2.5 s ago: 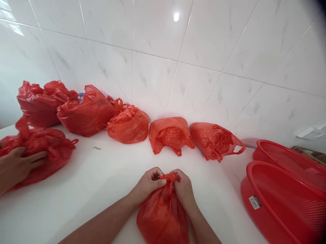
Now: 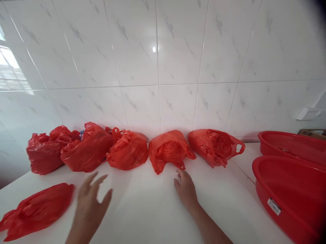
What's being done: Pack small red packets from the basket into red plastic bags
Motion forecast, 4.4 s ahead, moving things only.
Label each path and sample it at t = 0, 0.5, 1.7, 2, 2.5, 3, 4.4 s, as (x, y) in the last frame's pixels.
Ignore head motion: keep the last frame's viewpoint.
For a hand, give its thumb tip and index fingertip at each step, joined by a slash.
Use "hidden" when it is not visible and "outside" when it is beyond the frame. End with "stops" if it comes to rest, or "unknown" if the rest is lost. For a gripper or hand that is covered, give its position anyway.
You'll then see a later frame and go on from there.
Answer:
red plastic bag: hidden hidden (181, 176) (176, 185) (173, 187) (174, 180) (172, 199)
left hand: (109, 188)/(106, 177) (162, 166)/(158, 152) (165, 159)/(164, 158) (171, 170)/(169, 158) (161, 174)/(161, 172) (151, 181)/(149, 182) (152, 195)/(157, 179)
right hand: (178, 180)/(176, 172) (176, 169)/(176, 154) (197, 204)/(192, 202) (188, 214)/(183, 211) (185, 200)/(191, 210) (205, 184)/(201, 179) (191, 211)/(184, 184)

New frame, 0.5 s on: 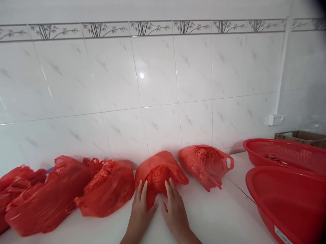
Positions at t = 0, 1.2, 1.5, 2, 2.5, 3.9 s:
red plastic bag: hidden (173, 211) (169, 227) (165, 231) (165, 220) outside
left hand: (152, 199)/(146, 181) (155, 189)/(154, 187) (162, 204)/(159, 187) (148, 214)/(149, 210) (136, 228)/(134, 229) outside/(144, 224)
right hand: (168, 201)/(166, 181) outside outside outside (201, 218)/(197, 212) outside/(179, 222)

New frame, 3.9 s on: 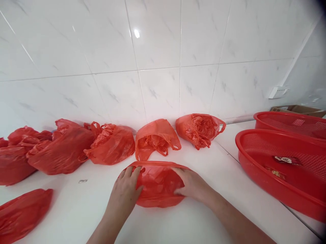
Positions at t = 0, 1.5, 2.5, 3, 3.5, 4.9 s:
red plastic bag: (159, 184) (165, 199) (165, 202) (164, 202) (162, 203) (164, 207)
red perforated plastic basket: (286, 168) (316, 189) (260, 178) stops
dark red and white snack packets: (287, 160) (287, 160) hidden hidden hidden (153, 197)
left hand: (138, 184)/(143, 168) (141, 180)/(140, 181) (134, 177)/(135, 183) (133, 177)/(135, 182) stops
right hand: (177, 191)/(171, 168) (274, 216)/(260, 198) unknown

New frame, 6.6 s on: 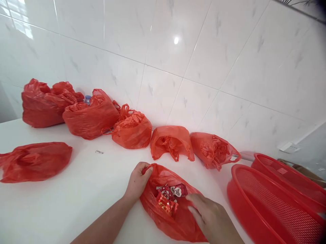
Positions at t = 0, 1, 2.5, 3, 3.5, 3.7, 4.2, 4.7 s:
red plastic bag: (171, 205) (201, 175) (171, 189) (173, 202) (173, 202) (173, 202) (171, 199) (168, 193)
left hand: (151, 168)/(151, 171) (167, 111)/(164, 122) (158, 162)/(164, 165) (166, 172)/(161, 161) (159, 167)/(159, 170) (159, 167)/(161, 167) (165, 169)/(166, 171) (151, 159)/(152, 157)
right hand: (196, 206)/(186, 200) (254, 143)/(244, 142) (180, 159)/(167, 161) (171, 166)/(168, 176) (177, 165)/(168, 169) (172, 172)/(168, 176) (171, 174)/(168, 172) (175, 167)/(172, 169)

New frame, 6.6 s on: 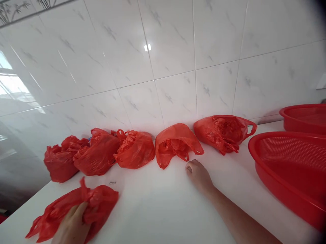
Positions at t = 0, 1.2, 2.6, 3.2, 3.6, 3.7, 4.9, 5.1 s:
red plastic bag: hidden (169, 170) (174, 180) (182, 177) (178, 177) (177, 175) (170, 198) (174, 207)
right hand: (189, 170)/(186, 170) (175, 182)/(174, 187) (193, 162)/(192, 166) (204, 165)/(203, 169) (199, 172)/(200, 174) (204, 167)/(204, 169) (179, 199)/(179, 208) (175, 217)/(168, 204)

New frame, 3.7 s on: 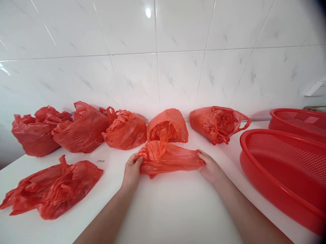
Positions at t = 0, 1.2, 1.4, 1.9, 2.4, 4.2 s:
red plastic bag: (170, 159) (160, 179) (164, 187) (178, 165) (175, 160) (166, 183)
left hand: (145, 157)/(146, 157) (138, 155)/(140, 161) (146, 156)/(148, 163) (166, 173)/(162, 159) (147, 158)/(152, 160) (126, 150)/(122, 148)
right hand: (196, 154)/(196, 156) (169, 181)/(168, 188) (165, 196)/(158, 184) (172, 184)/(169, 177) (189, 156)/(186, 152) (175, 188)/(168, 178)

